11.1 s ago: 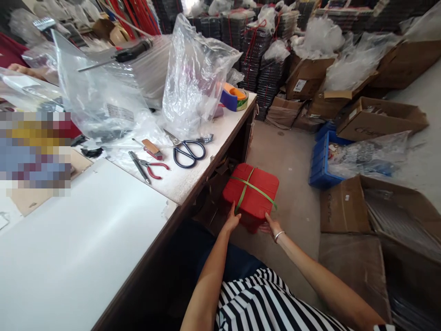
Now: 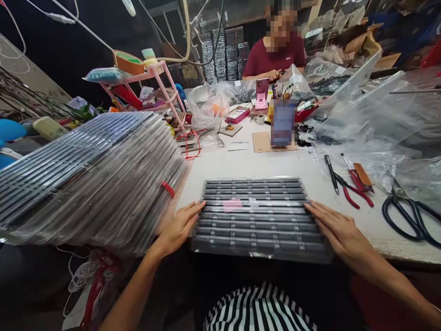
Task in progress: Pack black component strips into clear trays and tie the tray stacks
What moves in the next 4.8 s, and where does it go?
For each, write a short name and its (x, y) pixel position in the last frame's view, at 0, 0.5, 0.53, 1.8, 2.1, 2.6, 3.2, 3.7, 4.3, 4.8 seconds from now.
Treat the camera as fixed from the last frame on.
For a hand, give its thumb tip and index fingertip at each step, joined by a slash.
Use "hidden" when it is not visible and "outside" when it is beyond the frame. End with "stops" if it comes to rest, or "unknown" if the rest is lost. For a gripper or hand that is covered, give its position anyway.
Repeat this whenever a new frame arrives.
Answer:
tray of black strips with pink label: (256, 219) (258, 242) (257, 241) (247, 200) (251, 203) (250, 204) (249, 202) (250, 201) (254, 202) (254, 202)
empty clear plastic tray: hidden hidden hidden (246, 198) (249, 201) (247, 201) (246, 199) (250, 199) (254, 188) (299, 163)
left hand: (196, 216)/(205, 202) (189, 235)/(196, 217) (188, 232)/(195, 215) (196, 200)/(199, 190) (199, 204)/(200, 190) (194, 203)/(197, 191) (193, 202)/(195, 196) (194, 205)/(198, 196) (174, 199)/(187, 193) (189, 206)/(193, 200)
right hand: (320, 224)/(306, 206) (338, 245)/(321, 225) (342, 242)/(324, 222) (268, 201)/(261, 181) (254, 186)/(250, 179) (250, 175)/(249, 178) (306, 206)/(306, 196) (305, 195)/(305, 183) (312, 193)/(317, 175) (342, 200)/(337, 186)

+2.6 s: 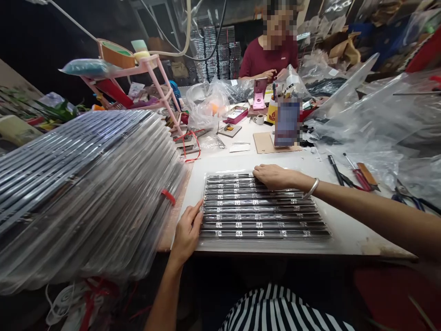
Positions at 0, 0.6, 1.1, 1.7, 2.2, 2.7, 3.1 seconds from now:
empty clear plastic tray: (260, 208) (260, 205) (265, 205) (271, 194) (310, 165) (274, 201) (270, 204)
left hand: (203, 213)/(204, 199) (202, 212)/(202, 205) (204, 215)/(206, 205) (181, 211)/(193, 202) (198, 218)/(200, 210) (192, 207)/(201, 203) (204, 210)/(206, 198)
right hand: (260, 179)/(258, 182) (323, 210)/(319, 199) (325, 199)/(321, 186) (334, 198)/(334, 178) (359, 203)/(351, 188) (334, 207)/(323, 187) (329, 198)/(325, 189)

